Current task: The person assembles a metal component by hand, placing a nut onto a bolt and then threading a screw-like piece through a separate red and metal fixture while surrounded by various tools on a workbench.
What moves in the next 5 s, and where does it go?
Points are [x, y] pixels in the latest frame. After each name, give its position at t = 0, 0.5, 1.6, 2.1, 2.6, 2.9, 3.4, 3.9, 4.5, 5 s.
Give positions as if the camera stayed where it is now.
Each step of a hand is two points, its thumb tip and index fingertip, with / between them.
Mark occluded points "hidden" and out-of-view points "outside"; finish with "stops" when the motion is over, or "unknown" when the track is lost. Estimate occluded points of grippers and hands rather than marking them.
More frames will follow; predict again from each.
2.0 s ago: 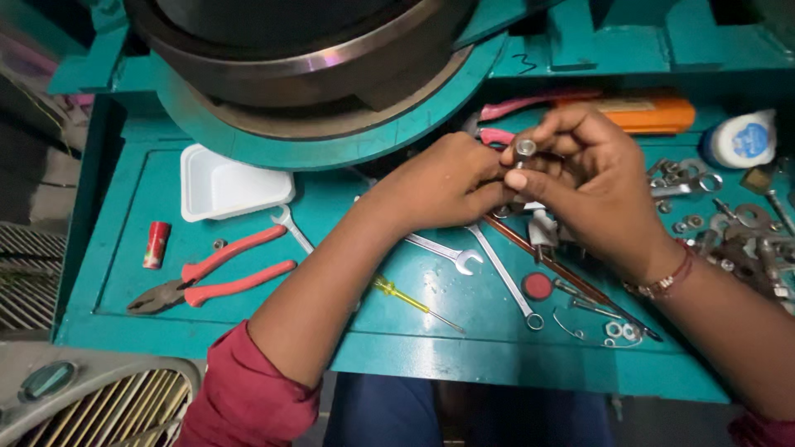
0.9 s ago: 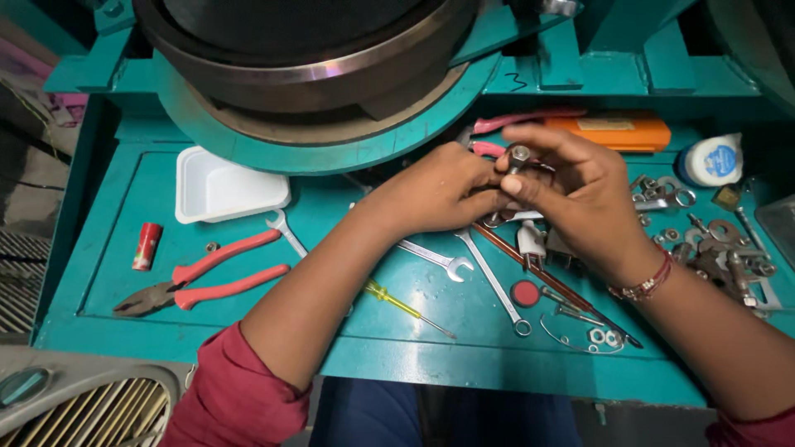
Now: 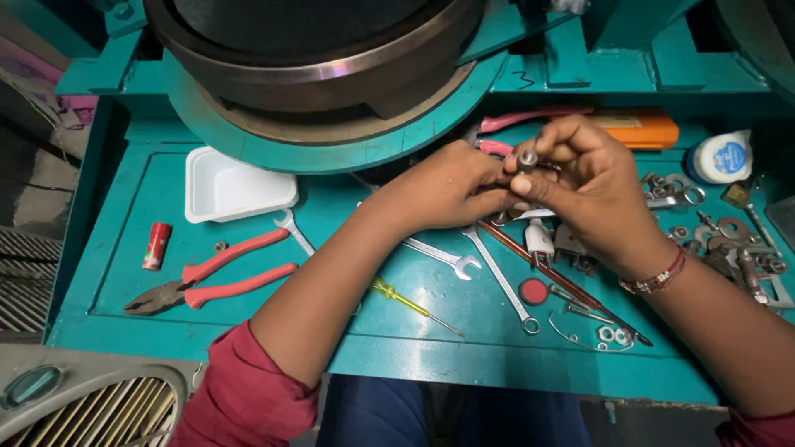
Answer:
left hand: [514, 203]/[511, 199] [511, 198]/[494, 196] [509, 197]/[492, 195] [514, 196]/[489, 197] [511, 197]/[504, 192] [509, 200]/[489, 197] [510, 201]/[490, 197] [511, 197]/[497, 197] [512, 195]/[511, 190] [508, 201]/[500, 198]
right hand: [521, 180]/[534, 147] [519, 184]/[518, 142] [511, 195]/[506, 151] [512, 190]/[514, 153] [513, 188]/[524, 151] [509, 194]/[505, 156] [513, 192]/[519, 157] [513, 190]/[525, 158] [520, 183]/[514, 134] [520, 194]/[514, 148]

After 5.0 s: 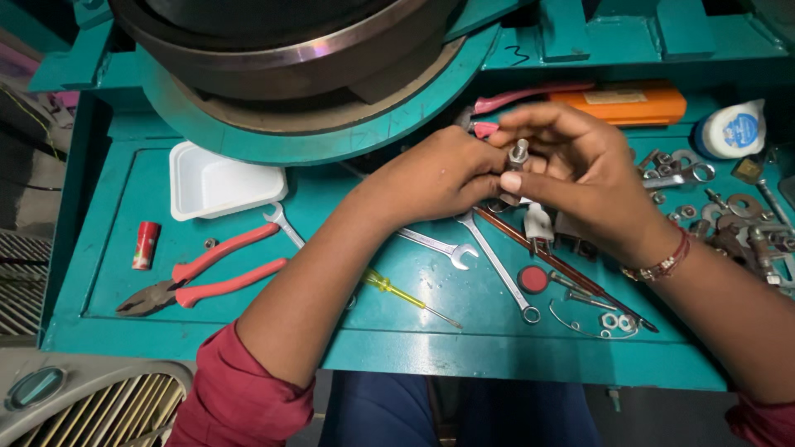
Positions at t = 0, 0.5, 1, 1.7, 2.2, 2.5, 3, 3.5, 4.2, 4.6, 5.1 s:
silver hex nut: [518, 156] [515, 155] [513, 151] [516, 147] [521, 143] [518, 146] [519, 139] [519, 140] [510, 144] stops
left hand: [503, 188]/[495, 185] [501, 188]/[502, 183] [503, 182]/[498, 183] [503, 179]/[502, 181] [507, 181]/[493, 177] [506, 186]/[490, 180] [497, 188]/[499, 181] [504, 188]/[509, 176] [502, 190]/[505, 175] stops
right hand: [515, 181]/[508, 131] [508, 181]/[499, 148] [509, 180]/[499, 142] [513, 169]/[514, 129] [516, 176]/[510, 126] [516, 168]/[527, 138] [512, 170]/[513, 133] [513, 172]/[500, 123] [501, 164]/[510, 121] [500, 168]/[508, 130] [515, 171]/[503, 124]

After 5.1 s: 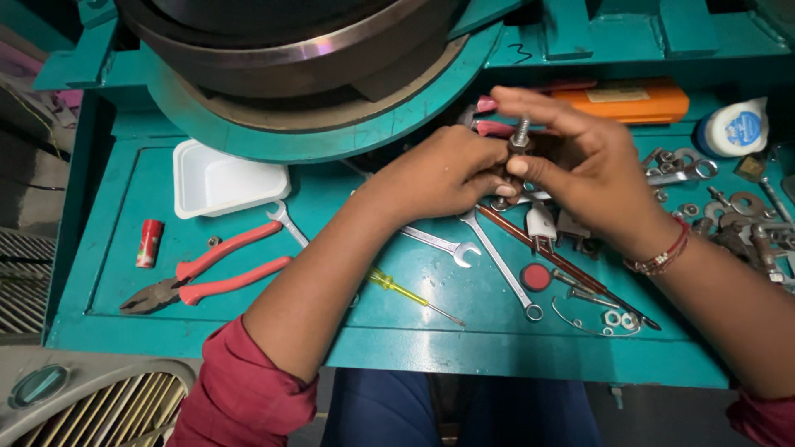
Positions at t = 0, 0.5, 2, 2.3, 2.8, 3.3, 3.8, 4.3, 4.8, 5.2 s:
long threaded metal bolt: [515, 156] [513, 154] [515, 151] [514, 152] [512, 153] [541, 126] [529, 137] [530, 141] [523, 143] [521, 144]
silver hex nut: [519, 143] [515, 143] [516, 144] [518, 141] [515, 144] [550, 120] [537, 136] [538, 138] [530, 142] [527, 143]
left hand: [506, 188]/[505, 174] [506, 189]/[507, 173] [506, 185]/[505, 172] [507, 182]/[510, 171] [503, 182]/[514, 174] [529, 154]/[536, 150] [523, 149]/[525, 145] [514, 148]/[509, 152] [513, 146]/[501, 152] [513, 147]/[500, 150]
right hand: [520, 168]/[508, 121] [512, 170]/[495, 135] [508, 165]/[522, 127] [513, 165]/[518, 127] [510, 169]/[512, 133] [528, 144]/[536, 109] [547, 140]/[541, 116] [549, 158]/[561, 132] [538, 157]/[539, 115] [536, 160]/[532, 126]

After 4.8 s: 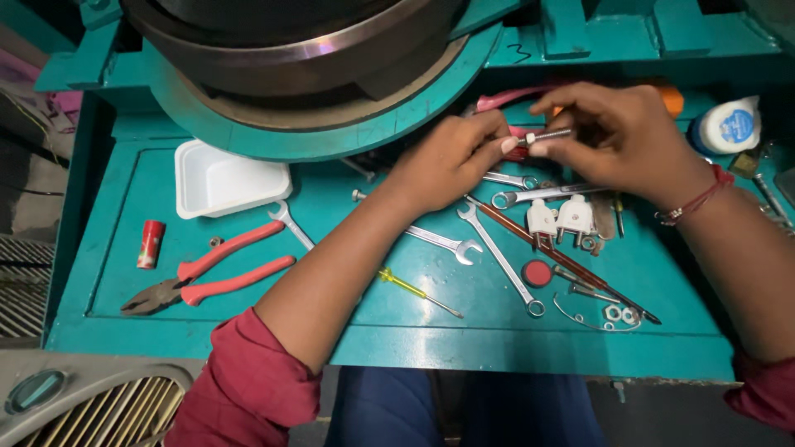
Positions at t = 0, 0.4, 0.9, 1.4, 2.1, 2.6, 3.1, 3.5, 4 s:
right hand: [539, 154]/[540, 113] [537, 157]/[533, 124] [530, 156]/[529, 133] [532, 144]/[526, 129] [524, 158]/[530, 130] [529, 147]/[538, 124] [527, 141]/[534, 105] [522, 158]/[532, 112] [537, 133]/[529, 107]

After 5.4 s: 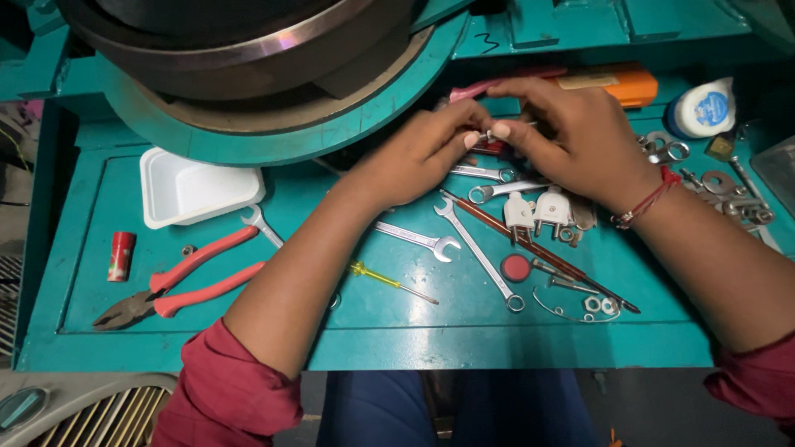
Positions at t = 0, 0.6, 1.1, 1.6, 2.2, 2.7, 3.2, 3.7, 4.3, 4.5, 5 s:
long threaded metal bolt: [484, 135] [485, 135] [486, 137] [485, 139] [485, 141] [484, 141] [483, 141] [483, 136] [488, 129] [486, 129] [493, 120]
left hand: [474, 138]/[484, 128] [476, 139]/[486, 122] [481, 138]/[494, 119] [470, 144]/[489, 125] [475, 141]/[490, 126] [469, 140]/[484, 113] [472, 139]/[471, 121] [471, 142]/[469, 109] [471, 137]/[463, 93] [474, 131]/[466, 115] [454, 124]/[449, 103]
right hand: [495, 134]/[495, 85] [486, 160]/[498, 79] [490, 155]/[492, 85] [489, 159]/[491, 92] [483, 167]/[493, 99] [485, 170]/[490, 100] [488, 169]/[488, 114] [494, 154]/[488, 115] [494, 147]/[486, 121] [504, 129]/[488, 107] [494, 137]/[492, 98]

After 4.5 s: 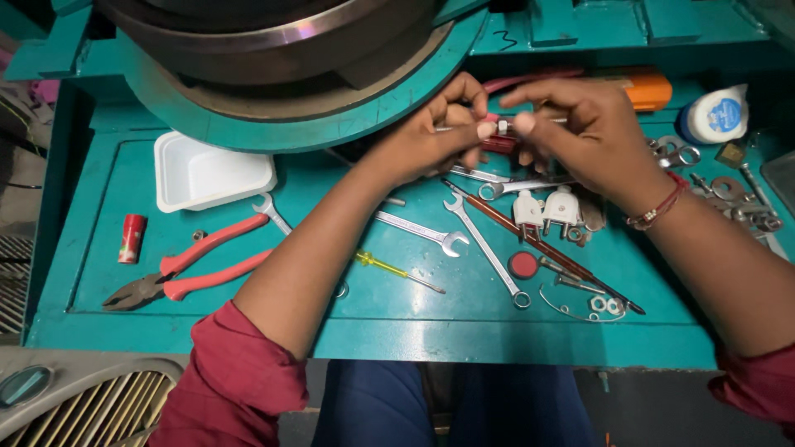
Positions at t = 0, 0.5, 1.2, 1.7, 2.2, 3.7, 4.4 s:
long threaded metal bolt: [501, 127] [509, 118] [519, 104] [522, 105] [522, 104] [521, 102] [516, 103]
silver hex nut: [503, 127] [509, 118] [528, 103] stops
left hand: [489, 129]/[481, 113] [470, 121]/[465, 100] [453, 88]/[482, 92] [461, 103]/[471, 109] [453, 99]/[483, 96] [457, 91]/[483, 91] [460, 97]/[488, 97]
right hand: [520, 127]/[504, 105] [510, 134]/[509, 97] [531, 120]/[527, 95] [531, 125]/[534, 83] [531, 126]/[536, 91] [529, 125]/[522, 85] [546, 87]/[524, 82]

